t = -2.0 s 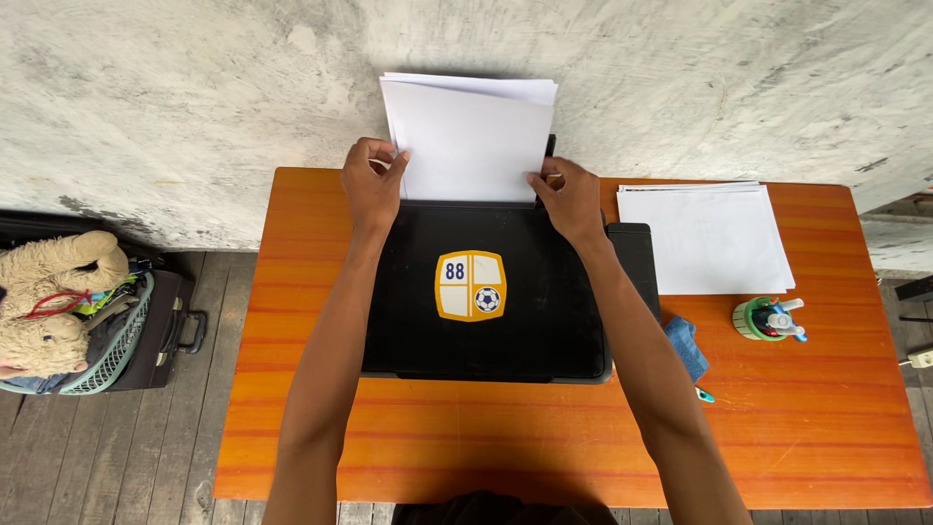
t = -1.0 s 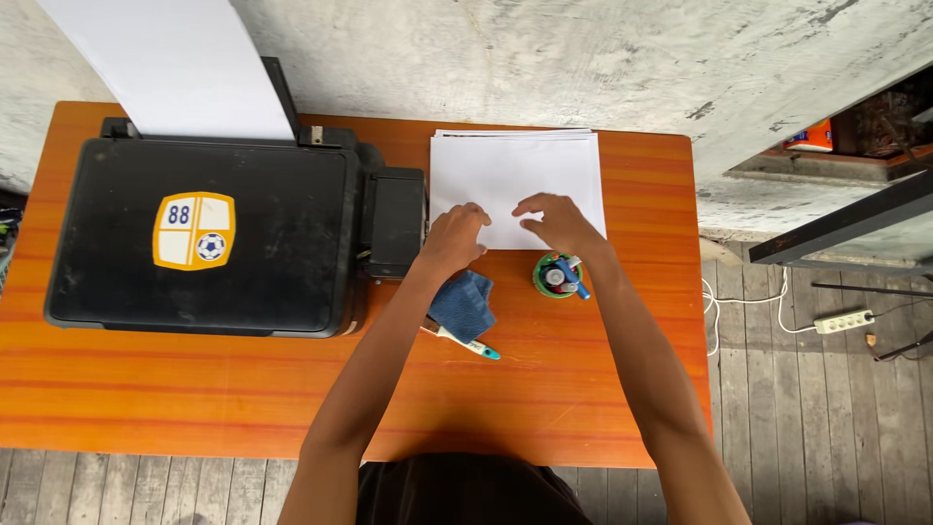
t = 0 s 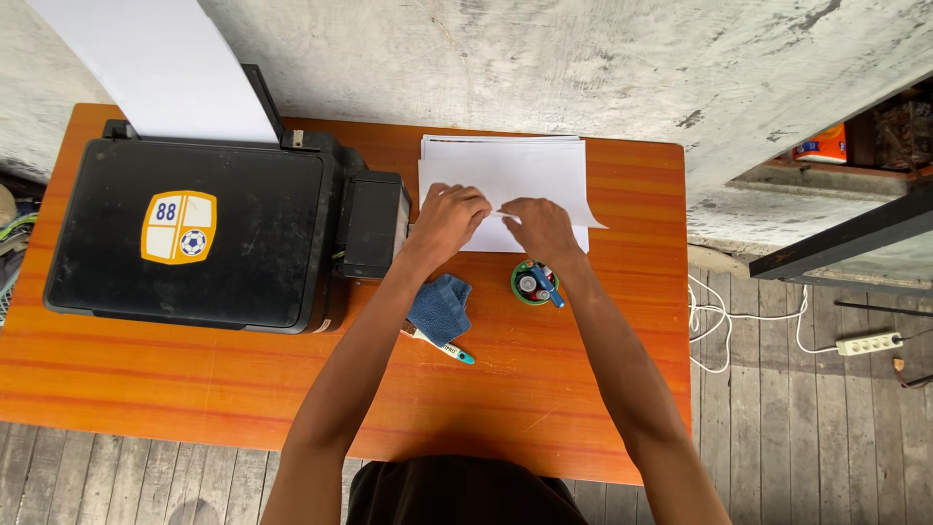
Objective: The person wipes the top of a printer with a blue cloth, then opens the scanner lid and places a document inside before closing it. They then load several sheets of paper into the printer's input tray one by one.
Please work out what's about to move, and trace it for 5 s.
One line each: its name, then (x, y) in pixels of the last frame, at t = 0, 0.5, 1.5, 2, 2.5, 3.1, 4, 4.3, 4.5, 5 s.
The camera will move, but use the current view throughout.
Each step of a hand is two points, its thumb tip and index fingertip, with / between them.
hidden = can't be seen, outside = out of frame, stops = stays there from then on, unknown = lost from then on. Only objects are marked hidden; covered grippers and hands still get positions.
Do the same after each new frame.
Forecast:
white paper sheet: (506, 185) (450, 182) (145, 50) (157, 54) (183, 73) (163, 65) stops
left hand: (485, 213)/(483, 212) (430, 184)/(408, 190) (49, 65)/(51, 60) (81, 68)/(85, 65) (126, 108)/(126, 103) (201, 125)/(200, 123) (460, 258)/(463, 237) (460, 253)/(464, 238) (462, 247)/(465, 240) (471, 232)/(465, 229)
right hand: (502, 224)/(498, 212) (460, 190)/(450, 161) (212, 64)/(220, 71) (223, 73)/(234, 70) (249, 114)/(259, 113) (291, 132)/(292, 126) (519, 238)/(510, 233) (515, 232)/(510, 234) (518, 232)/(512, 232) (494, 239)/(489, 232)

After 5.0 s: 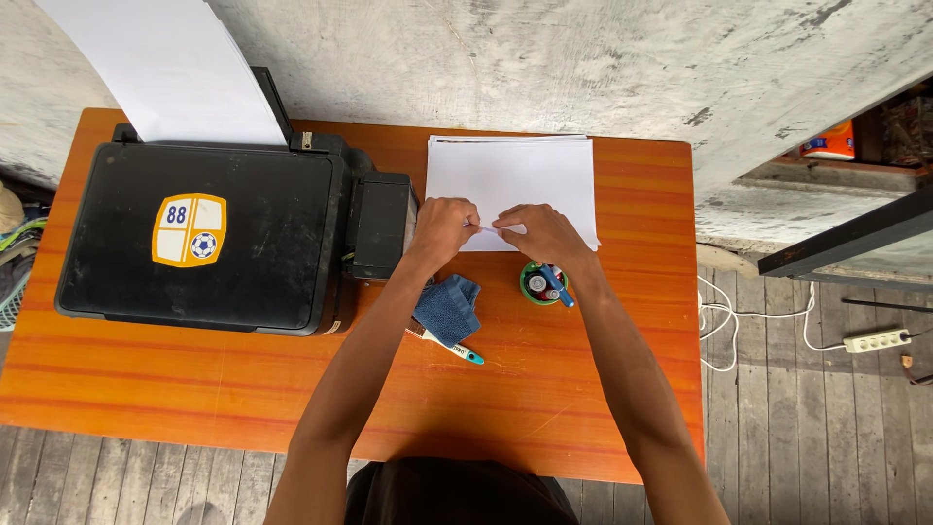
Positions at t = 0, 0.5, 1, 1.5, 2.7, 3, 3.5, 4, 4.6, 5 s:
white paper sheet: (512, 190) (468, 207) (354, 210) (214, 151) (197, 82) (180, 75) stops
left hand: (480, 229)/(474, 227) (425, 181)/(432, 187) (258, 191)/(280, 169) (107, 123)/(115, 117) (130, 101)/(117, 97) (169, 120)/(166, 120) (382, 182)/(380, 176) (477, 253)/(479, 227) (491, 229)/(489, 224) (482, 215)/(473, 224)
right hand: (503, 236)/(498, 230) (467, 223)/(457, 210) (410, 201)/(420, 168) (271, 114)/(287, 126) (255, 111)/(270, 103) (270, 115)/(277, 102) (418, 189)/(416, 183) (523, 230)/(516, 228) (504, 227)/(504, 226) (500, 216)/(512, 216)

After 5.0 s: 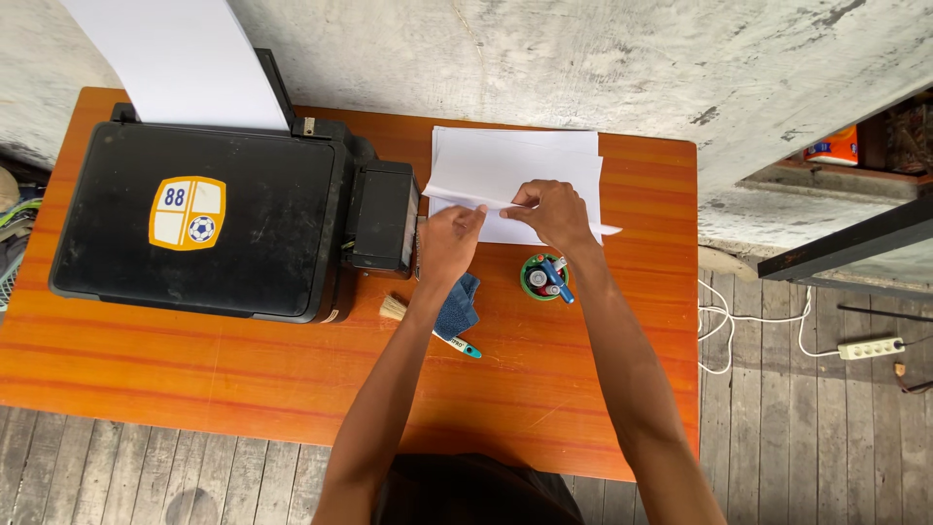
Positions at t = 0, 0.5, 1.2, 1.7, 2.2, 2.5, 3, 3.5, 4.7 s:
white paper sheet: (513, 201) (442, 176) (247, 158) (106, 40) (144, 46) (154, 48) (140, 29) stops
white paper sheet: hidden (541, 194) (541, 194) (541, 194) (541, 194) (541, 194) (541, 194) (541, 194) (490, 183)
left hand: (486, 210)/(476, 218) (412, 174)/(412, 151) (170, 145)/(177, 134) outside (104, 52)/(107, 59) (114, 62)/(116, 67) (170, 95)/(165, 99) (408, 187)/(406, 185) (466, 162)/(438, 146)
right hand: (504, 210)/(516, 211) (459, 198)/(452, 183) (339, 157)/(340, 156) (187, 6)/(194, 13) (238, 71)/(246, 74) (249, 84)/(259, 88) (257, 92)/(277, 102) (445, 190)/(449, 185) (529, 191)/(525, 184)

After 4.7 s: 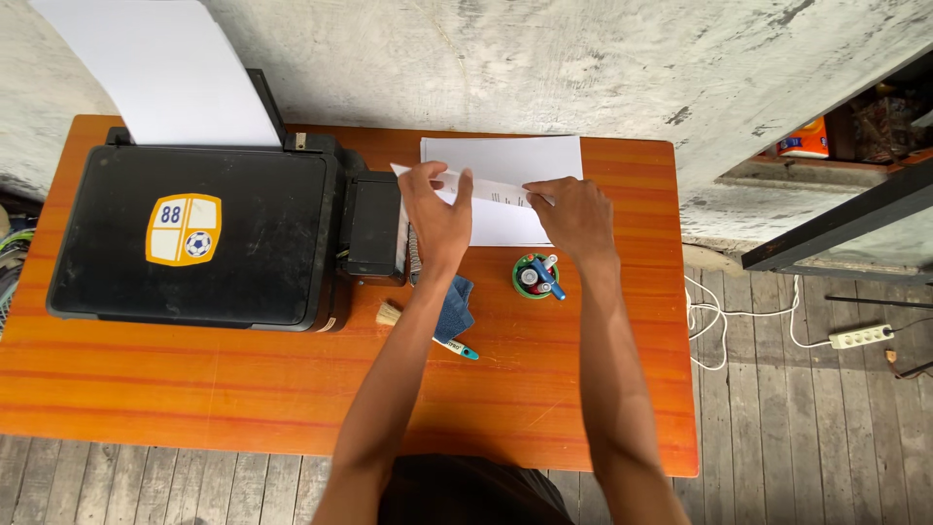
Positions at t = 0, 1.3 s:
white paper sheet: (493, 193) (239, 160)
left hand: (472, 172)/(444, 158) (128, 154)/(132, 141)
right hand: (533, 197)/(528, 190) (269, 159)/(274, 157)

